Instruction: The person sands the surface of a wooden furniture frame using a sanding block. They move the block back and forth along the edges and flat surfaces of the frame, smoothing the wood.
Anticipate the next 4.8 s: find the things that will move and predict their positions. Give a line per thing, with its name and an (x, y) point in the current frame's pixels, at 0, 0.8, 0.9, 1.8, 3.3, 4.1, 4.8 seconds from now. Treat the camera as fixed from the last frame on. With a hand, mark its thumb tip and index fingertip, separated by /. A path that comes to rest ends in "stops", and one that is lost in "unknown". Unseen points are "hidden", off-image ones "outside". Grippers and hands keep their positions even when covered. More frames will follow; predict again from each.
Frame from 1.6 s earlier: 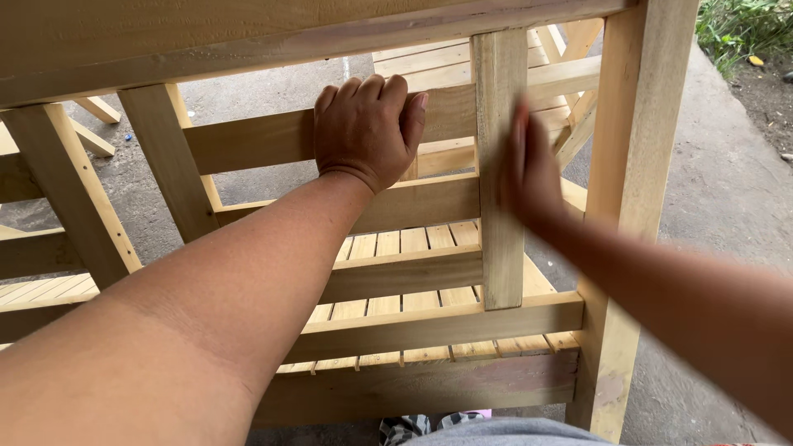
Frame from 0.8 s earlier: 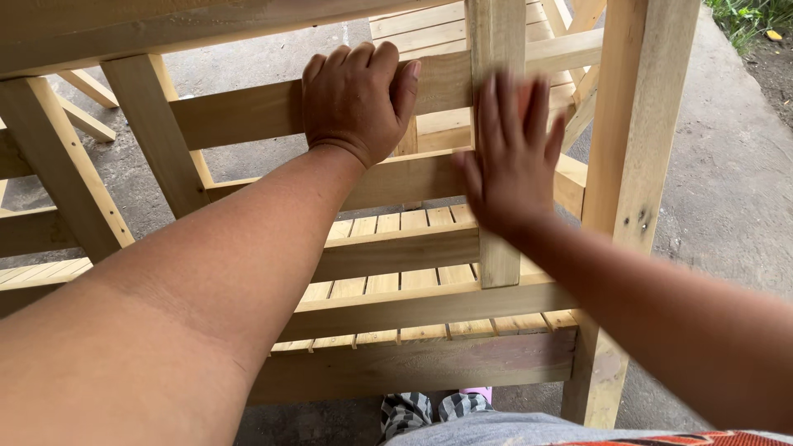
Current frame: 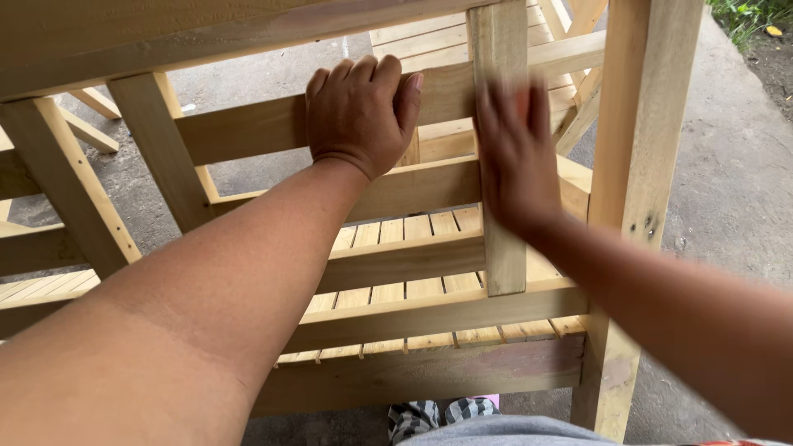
red-orange sandpaper piece: (520, 104) (522, 186) (522, 129) (541, 154) (428, 64) (400, 71) (417, 69)
left hand: (415, 79)/(391, 92) (413, 77)/(390, 92) (414, 79)/(390, 93) (560, 175)/(526, 132) (428, 75)/(424, 91) (396, 83)/(412, 74) (416, 76)/(423, 76)
right hand: (486, 145)/(479, 96) (503, 197)/(537, 145) (508, 113)/(526, 87) (578, 137)/(508, 134) (445, 172)/(530, 115) (444, 176)/(526, 116) (436, 170)/(516, 117)

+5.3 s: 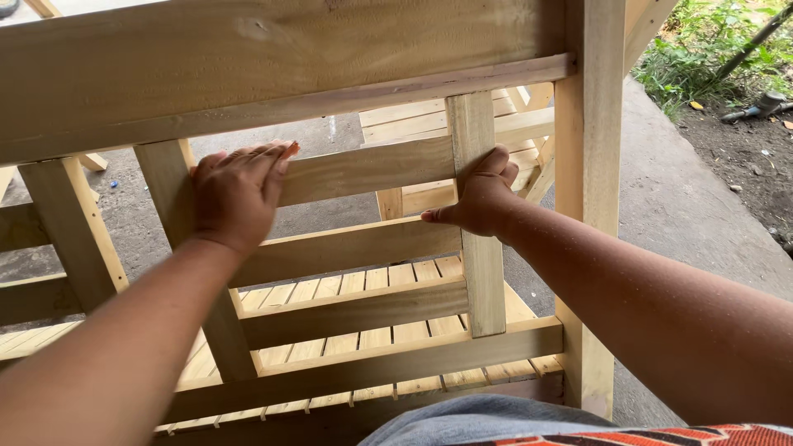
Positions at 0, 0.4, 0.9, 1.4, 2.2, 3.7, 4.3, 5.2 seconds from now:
red-orange sandpaper piece: (284, 152) (422, 148) (439, 131) (391, 135) (349, 137) (360, 210) (259, 179) (320, 157)
left hand: (283, 156)/(295, 149) (416, 167)/(430, 150) (429, 146)/(435, 136) (397, 132)/(397, 141) (352, 143)/(364, 143) (324, 183)/(363, 179) (278, 214)/(285, 190) (337, 191)/(346, 170)
right hand: (426, 217)/(489, 170) (432, 228)/(488, 166) (430, 230)/(493, 175) (424, 221)/(485, 174) (427, 216)/(491, 170) (385, 180)/(385, 189) (397, 211)/(400, 206) (466, 184)/(488, 172)

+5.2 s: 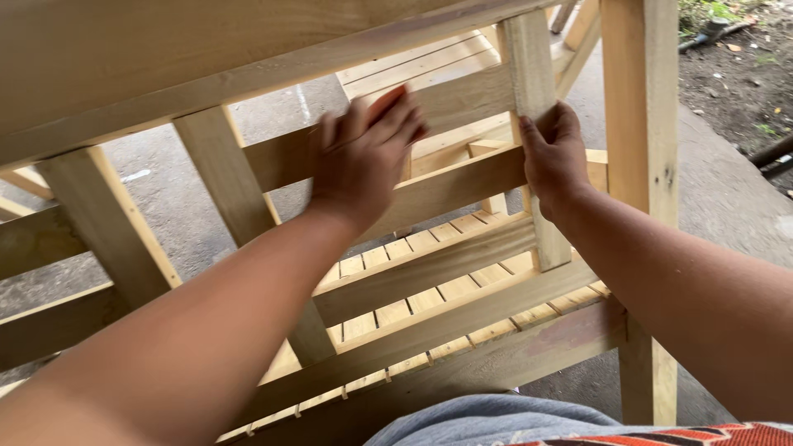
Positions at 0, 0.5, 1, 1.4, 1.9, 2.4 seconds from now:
red-orange sandpaper piece: (389, 107) (442, 89) (393, 132) (429, 110) (379, 110) (498, 81)
left hand: (410, 141)/(418, 117) (453, 118)/(456, 85) (421, 159)/(414, 132) (435, 119)/(443, 78) (386, 141)/(410, 113) (499, 118)/(526, 91)
right hand: (524, 119)/(539, 106) (511, 95)/(527, 112) (502, 82)/(489, 98) (501, 86)/(493, 104) (500, 88)/(491, 103) (523, 66)/(502, 96)

